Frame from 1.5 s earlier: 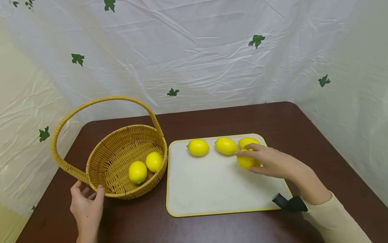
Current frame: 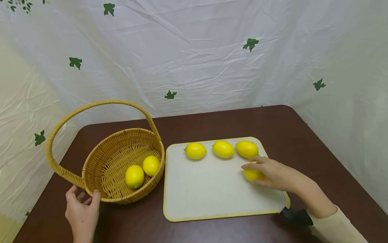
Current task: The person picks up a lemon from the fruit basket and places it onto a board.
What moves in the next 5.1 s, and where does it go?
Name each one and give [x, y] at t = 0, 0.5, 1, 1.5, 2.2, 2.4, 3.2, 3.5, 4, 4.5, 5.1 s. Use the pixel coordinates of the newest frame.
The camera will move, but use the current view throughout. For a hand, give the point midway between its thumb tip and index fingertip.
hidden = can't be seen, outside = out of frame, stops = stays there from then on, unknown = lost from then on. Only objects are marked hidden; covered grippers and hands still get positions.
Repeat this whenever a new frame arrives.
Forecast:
yellow lemon: [254, 173] [251, 173] [250, 176] [250, 176] [251, 188] stops
right hand: [253, 174] [250, 173] [251, 175] [251, 175] [248, 174] [248, 173] [245, 168] [235, 161] [214, 154] [194, 151] [156, 152]

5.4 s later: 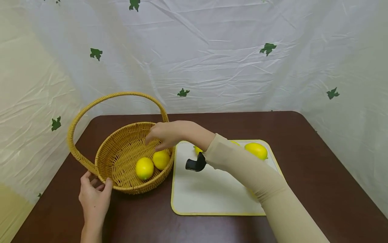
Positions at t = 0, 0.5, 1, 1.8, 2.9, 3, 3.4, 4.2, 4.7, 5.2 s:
yellow lemon: [144, 168] [144, 168] [143, 171] [142, 174] [142, 169] [142, 168] [152, 159] [203, 151] [217, 159] [228, 170]
right hand: [157, 149] [149, 165] [148, 171] [148, 178] [146, 174] [147, 173] [156, 164] [205, 156] [220, 162] [230, 171]

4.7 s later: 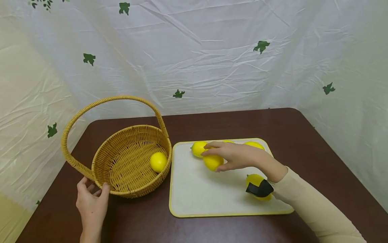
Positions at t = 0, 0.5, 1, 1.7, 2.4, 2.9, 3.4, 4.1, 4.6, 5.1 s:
yellow lemon: [213, 160] [225, 170] [228, 180] [229, 180] [230, 180] stops
right hand: [216, 162] [227, 171] [230, 179] unknown

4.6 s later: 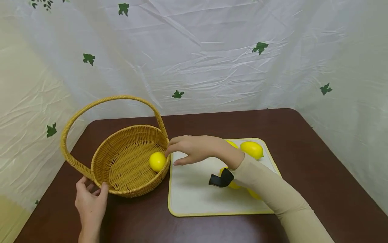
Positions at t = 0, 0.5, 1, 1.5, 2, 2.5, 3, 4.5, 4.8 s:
yellow lemon: [158, 161] [158, 161] [156, 163] [155, 163] [154, 163] [152, 161] [155, 153] [198, 161] [203, 171]
right hand: [178, 160] [155, 157] [153, 162] [157, 168] [156, 168] [155, 164] [156, 156] [200, 163] [205, 171]

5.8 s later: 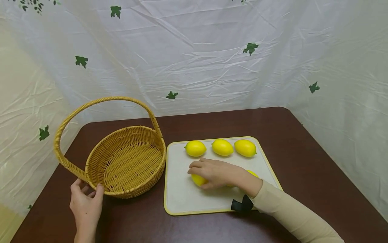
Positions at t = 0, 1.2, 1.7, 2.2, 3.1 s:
yellow lemon: [200, 178] [192, 182] stops
right hand: [202, 177] [197, 181] [199, 181] [201, 179] [208, 171]

